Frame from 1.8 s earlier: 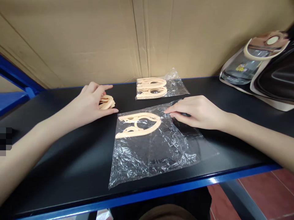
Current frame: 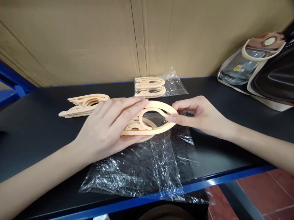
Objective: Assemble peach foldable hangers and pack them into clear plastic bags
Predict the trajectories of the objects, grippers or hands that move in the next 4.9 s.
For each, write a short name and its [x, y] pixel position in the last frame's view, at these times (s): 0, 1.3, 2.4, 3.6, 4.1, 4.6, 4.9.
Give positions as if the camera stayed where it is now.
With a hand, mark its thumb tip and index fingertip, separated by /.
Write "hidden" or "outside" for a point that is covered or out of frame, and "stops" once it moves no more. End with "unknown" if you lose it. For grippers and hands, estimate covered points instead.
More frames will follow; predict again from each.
clear plastic bag: [146, 160] [146, 160] [146, 160] [146, 160] [146, 158] [146, 130] [147, 130]
peach foldable hanger: [140, 137] [140, 137] [140, 137] [140, 137] [136, 130] [132, 115] [133, 114]
peach foldable hanger: [146, 118] [157, 124] [157, 124] [185, 106] [186, 105] [185, 103] [183, 115]
left hand: [146, 129]/[153, 100] [149, 134]/[149, 107] [153, 137]/[149, 110] [143, 127]/[145, 116] [144, 140]/[152, 125] [141, 127]/[147, 111] [144, 138]/[147, 111]
right hand: [166, 122]/[171, 125] [160, 137]/[153, 107] [160, 137]/[152, 109] [182, 114]/[177, 94] [182, 112]/[179, 90] [183, 110]/[175, 87] [184, 122]/[172, 104]

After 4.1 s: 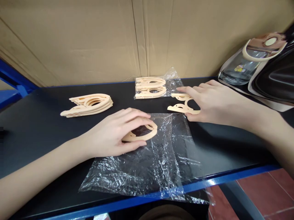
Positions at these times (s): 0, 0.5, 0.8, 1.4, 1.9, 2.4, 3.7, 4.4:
clear plastic bag: [147, 157] [147, 130] [148, 129] [150, 131] stops
peach foldable hanger: [137, 130] [133, 114] [134, 114] [137, 115] stops
peach foldable hanger: [187, 105] [185, 102] [184, 115] [179, 125] [167, 130] [162, 131] [148, 137] [146, 136]
left hand: [145, 140]/[153, 125] [142, 127]/[147, 110] [145, 137]/[148, 111] [149, 148]/[150, 113] [149, 149]/[150, 114] [149, 151]/[151, 113] [147, 156]/[153, 115] [141, 157]/[148, 114]
right hand: [182, 112]/[179, 90] [184, 110]/[176, 87] [185, 122]/[172, 103] [183, 133]/[164, 115] [173, 143]/[155, 112] [178, 137]/[158, 114] [169, 139]/[156, 124] [168, 135]/[156, 122]

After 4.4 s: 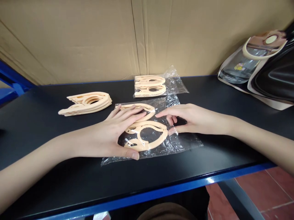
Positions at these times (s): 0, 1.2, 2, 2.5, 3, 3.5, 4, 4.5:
peach foldable hanger: [89, 98] [89, 98] [89, 98] [91, 100] [109, 111] [142, 133] [149, 116] [155, 121]
left hand: [140, 156]/[148, 112] [142, 148]/[149, 112] [111, 106]/[108, 83] [105, 111]/[104, 94] unknown
right hand: [167, 134]/[155, 120] [166, 133]/[153, 117] [167, 129]/[155, 113] [168, 128]/[156, 113] [168, 125]/[157, 111] [162, 136]/[161, 131] [169, 113]/[173, 116] [164, 135]/[157, 105]

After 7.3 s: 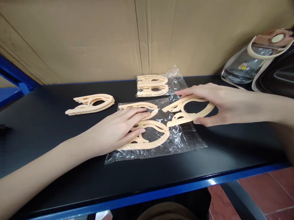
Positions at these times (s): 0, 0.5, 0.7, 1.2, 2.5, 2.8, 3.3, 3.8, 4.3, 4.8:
peach foldable hanger: [188, 110] [178, 122] [179, 120] [173, 120] [167, 119] [163, 119] [160, 119] [157, 120] stops
right hand: [194, 121]/[175, 94] [185, 134]/[166, 108] [184, 132]/[167, 106] [179, 132]/[163, 111] [177, 131]/[164, 105] [174, 130]/[162, 103] [173, 130]/[160, 105] [173, 133]/[160, 109] stops

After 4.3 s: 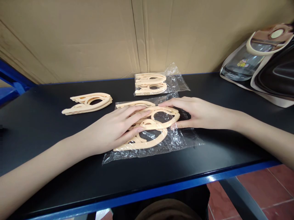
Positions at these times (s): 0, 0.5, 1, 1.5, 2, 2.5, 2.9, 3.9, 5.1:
peach foldable hanger: [154, 118] [153, 118] [152, 118] [152, 118] [152, 118] [152, 118] [152, 118] [152, 119] [144, 120]
left hand: [144, 129]/[155, 112] [145, 128]/[155, 112] [146, 129]/[153, 113] [146, 129]/[153, 113] [146, 129]/[153, 112] [145, 129]/[153, 113] [145, 129]/[154, 113] [146, 129]/[150, 108] [142, 137]/[143, 107]
right hand: [171, 130]/[157, 108] [172, 129]/[159, 109] [170, 130]/[157, 109] [170, 129]/[157, 108] [170, 130]/[156, 108] [176, 131]/[163, 90] [179, 141]/[163, 92] [169, 131]/[157, 91] [165, 126]/[154, 98]

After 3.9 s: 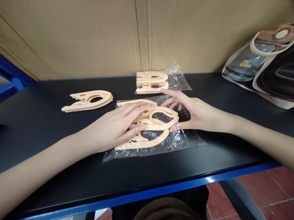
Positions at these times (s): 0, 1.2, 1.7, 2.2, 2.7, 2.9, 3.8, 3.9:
clear plastic bag: [151, 128] [150, 132] [153, 133] [153, 132] [155, 133] [155, 133] [153, 132] [154, 130]
peach foldable hanger: [137, 105] [142, 109] [142, 112] [142, 113] [143, 115] [143, 115] [142, 115] [141, 114]
peach foldable hanger: [153, 119] [145, 119] [144, 120] [143, 116] [143, 114] [143, 114] [141, 113] [141, 112]
left hand: [147, 128]/[151, 107] [143, 136]/[144, 106] [143, 137]/[145, 105] [143, 133]/[147, 107] [145, 128]/[147, 103] [142, 124]/[148, 105] [141, 128]/[148, 106] [138, 120]/[143, 98]
right hand: [171, 131]/[159, 90] [167, 125]/[156, 97] [165, 126]/[155, 105] [164, 120]/[156, 107] [163, 120]/[155, 107] [163, 120]/[156, 104] [170, 112]/[159, 101] [171, 110]/[160, 96]

